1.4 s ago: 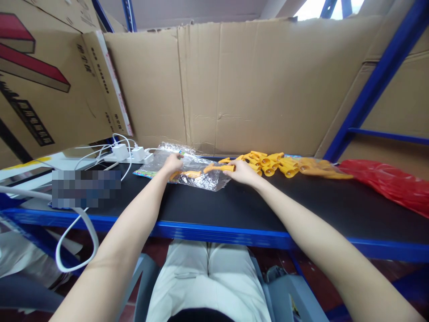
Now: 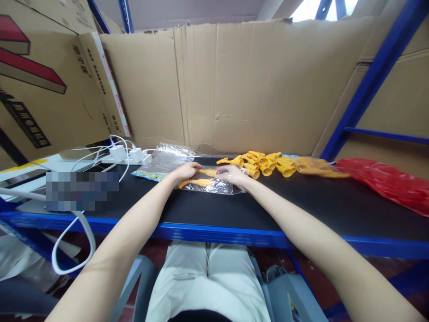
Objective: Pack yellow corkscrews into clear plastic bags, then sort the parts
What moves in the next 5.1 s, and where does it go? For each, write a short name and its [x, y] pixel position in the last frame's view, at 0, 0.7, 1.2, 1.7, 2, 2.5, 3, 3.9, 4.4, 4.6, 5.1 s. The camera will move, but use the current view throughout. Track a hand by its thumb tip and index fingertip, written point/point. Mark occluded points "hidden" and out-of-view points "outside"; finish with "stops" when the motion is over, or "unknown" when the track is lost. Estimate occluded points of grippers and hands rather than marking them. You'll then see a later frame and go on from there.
yellow corkscrew: [251, 170] [250, 171] [238, 165] [244, 163] [248, 163] [235, 168] [226, 167] [224, 166] [219, 169] [218, 169] [217, 166]
right hand: [215, 176]/[215, 175] [246, 164]/[244, 163] [243, 171]/[243, 170] [246, 166]/[246, 168] [251, 161]/[249, 161] [238, 158]/[238, 157] [235, 161]/[234, 162] [234, 162]/[234, 169] [229, 171]/[229, 174] [229, 168]/[232, 176] [227, 169]/[228, 168]

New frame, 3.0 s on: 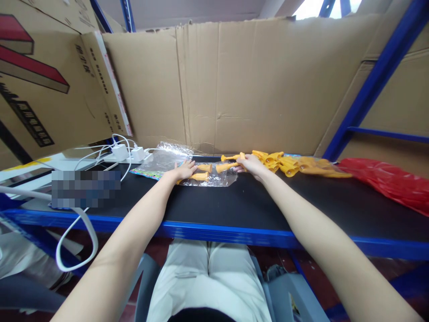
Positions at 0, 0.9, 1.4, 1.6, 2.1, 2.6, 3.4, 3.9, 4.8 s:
clear plastic bag with colorful header: [206, 174] [208, 175] [210, 175] [213, 175] [216, 173] [217, 175] [217, 174] [216, 172] [213, 171]
yellow corkscrew: [198, 177] [198, 177] [200, 177] [204, 179] [213, 178] [212, 179] [211, 180] [209, 178] [206, 177]
yellow corkscrew: [228, 166] [226, 166] [220, 168] [220, 169] [219, 165] [220, 168] [217, 169] [215, 166] [212, 166]
left hand: [197, 166]/[197, 162] [204, 168]/[205, 168] [198, 160]/[195, 154] [202, 160]/[200, 155] [208, 164]/[209, 161] [207, 172]/[208, 174] [210, 172]/[208, 174] [205, 170]/[204, 172] [202, 169]/[202, 171]
right hand: [237, 160]/[236, 162] [236, 161]/[235, 169] [231, 170]/[231, 173] [230, 168]/[233, 175] [229, 168]/[230, 168] [226, 179]/[224, 178] [224, 177]/[220, 174] [243, 161]/[240, 160] [247, 168]/[248, 158]

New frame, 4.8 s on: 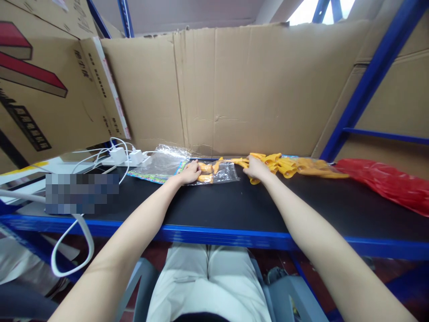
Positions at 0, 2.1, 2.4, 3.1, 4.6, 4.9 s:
yellow corkscrew: [251, 172] [219, 170] [216, 172] [212, 173] stops
left hand: [200, 171]/[200, 173] [204, 160]/[205, 164] [204, 162]/[204, 165] [196, 166]/[197, 167] stops
right hand: [245, 170]/[246, 160] [226, 171]/[227, 173] [226, 175]/[227, 173] [243, 167]/[242, 158] [236, 161]/[237, 159] [236, 156]/[234, 160]

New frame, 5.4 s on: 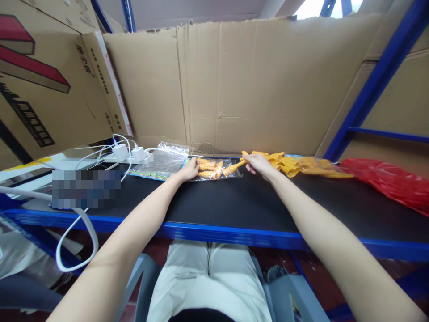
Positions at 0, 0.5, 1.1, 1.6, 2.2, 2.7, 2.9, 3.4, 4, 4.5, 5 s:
clear plastic bag with colorful header: [214, 169] [214, 170] [214, 171] [216, 171] [218, 173] [219, 173] [219, 173] [218, 173] [219, 180] [228, 185] [225, 186]
yellow corkscrew: hidden hidden hidden hidden hidden hidden hidden hidden [215, 186] [232, 196] [231, 199]
yellow corkscrew: [235, 165] [233, 164] [229, 169] [227, 172] [222, 176] [223, 176] [222, 176] [223, 174] hidden hidden hidden
left hand: [198, 166]/[199, 165] [201, 165]/[200, 165] [205, 159]/[203, 159] [210, 162]/[207, 160] [206, 163]/[206, 158] [203, 158]/[205, 160] [203, 161]/[204, 159] [202, 164]/[206, 166] [200, 161]/[202, 161] [204, 162]/[206, 163] [201, 165]/[201, 167]
right hand: [242, 156]/[246, 163] [242, 159]/[238, 161] [230, 169]/[236, 175] [231, 169]/[234, 172] [227, 172]/[232, 180] [231, 174]/[238, 185] [231, 173]/[240, 182] [233, 167]/[237, 170] [240, 168]/[247, 178] [239, 169]/[238, 169] [238, 171]/[238, 171]

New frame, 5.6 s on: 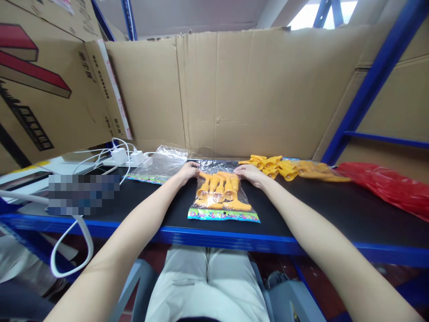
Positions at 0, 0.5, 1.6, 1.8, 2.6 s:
right hand: [235, 172]/[235, 172] [234, 173]/[235, 172] [238, 175]/[235, 175] [236, 174]/[235, 178] [220, 169]/[223, 177]

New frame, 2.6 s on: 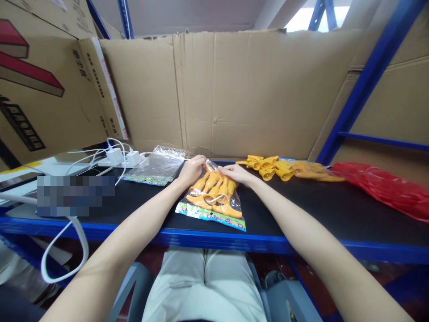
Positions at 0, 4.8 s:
clear plastic bag with colorful header: [213, 194] [319, 168]
left hand: [199, 164]/[204, 169] [174, 173]/[174, 169]
right hand: [217, 169]/[220, 178] [261, 171]/[261, 173]

